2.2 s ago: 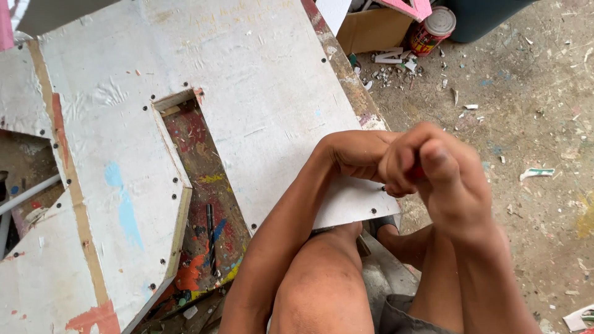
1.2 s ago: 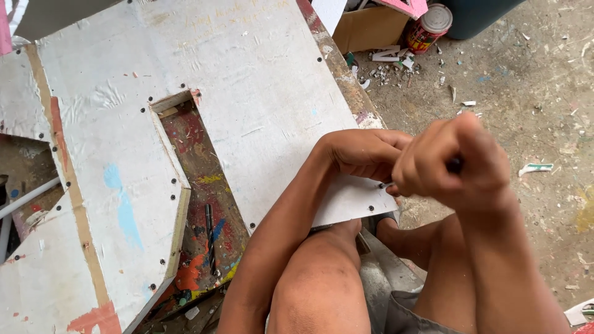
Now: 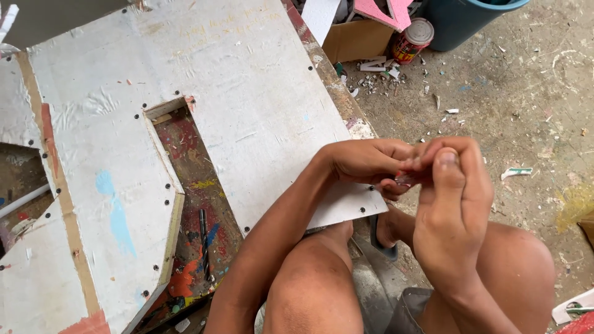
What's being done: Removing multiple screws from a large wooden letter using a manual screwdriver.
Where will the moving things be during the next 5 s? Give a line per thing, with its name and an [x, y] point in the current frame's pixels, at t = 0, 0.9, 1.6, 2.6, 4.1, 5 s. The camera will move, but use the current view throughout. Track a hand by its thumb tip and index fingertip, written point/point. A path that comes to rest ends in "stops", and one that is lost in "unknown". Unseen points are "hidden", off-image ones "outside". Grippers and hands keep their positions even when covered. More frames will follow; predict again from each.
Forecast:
small black screw: [371, 187] [377, 195] [382, 193] [384, 191] [380, 191] [385, 191]
left hand: [415, 172]/[408, 177] [412, 174]/[403, 175] [411, 176]/[410, 181] [403, 177]/[397, 179] [400, 186]/[399, 182] [416, 187]/[410, 173]
right hand: [445, 153]/[425, 166] [413, 137]/[423, 176] [429, 141]/[416, 177] [427, 155]/[429, 187] [415, 142]/[443, 186] [440, 151]/[429, 177]

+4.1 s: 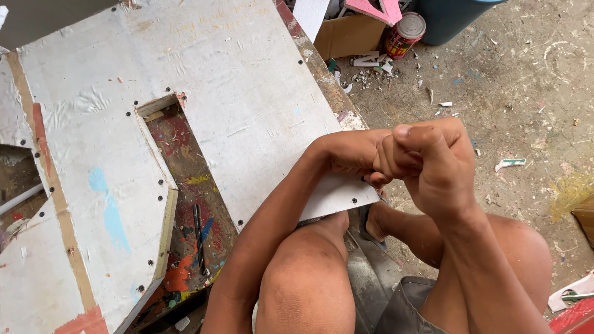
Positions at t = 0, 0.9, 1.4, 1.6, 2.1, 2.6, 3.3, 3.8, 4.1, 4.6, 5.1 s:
left hand: [389, 177]/[388, 173] [403, 176]/[397, 163] [394, 168]/[390, 162] [394, 166]/[388, 161] [395, 170]/[384, 163] [399, 165]/[390, 165] [383, 168]/[403, 176] [391, 169]/[386, 169] [387, 169]/[387, 167] [390, 167]/[395, 158] [393, 164]/[397, 166]
right hand: [394, 128]/[423, 171] [418, 137]/[409, 163] [410, 117]/[414, 151] [413, 127]/[401, 131] [417, 138]/[398, 145] [413, 140]/[396, 144] [427, 137]/[434, 161] [421, 147]/[399, 144] [414, 141]/[398, 148] [410, 144]/[399, 152] [425, 123]/[414, 165]

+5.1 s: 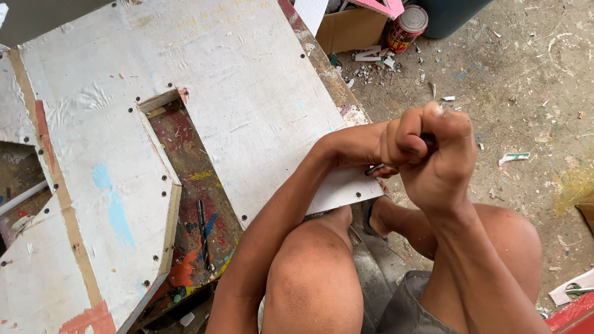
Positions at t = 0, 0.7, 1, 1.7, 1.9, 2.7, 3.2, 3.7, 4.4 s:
red-handled screwdriver: [399, 156] [392, 153] [388, 161] [408, 134] [380, 155] [387, 159] [403, 146] [391, 155] [401, 160]
left hand: [398, 156]/[402, 158] [406, 155]/[392, 159] [390, 164]/[376, 159] [390, 168]/[376, 167] [382, 167]/[370, 162] [393, 158]/[389, 158] [401, 160]/[438, 139] [396, 151]/[396, 156] [420, 134]/[415, 142]
right hand: [433, 111]/[421, 154] [412, 132]/[383, 127] [405, 136]/[385, 144] [446, 76]/[419, 149] [369, 122]/[367, 141] [431, 108]/[413, 156] [433, 115]/[416, 113] [414, 119]/[402, 144] [441, 138]/[431, 151]

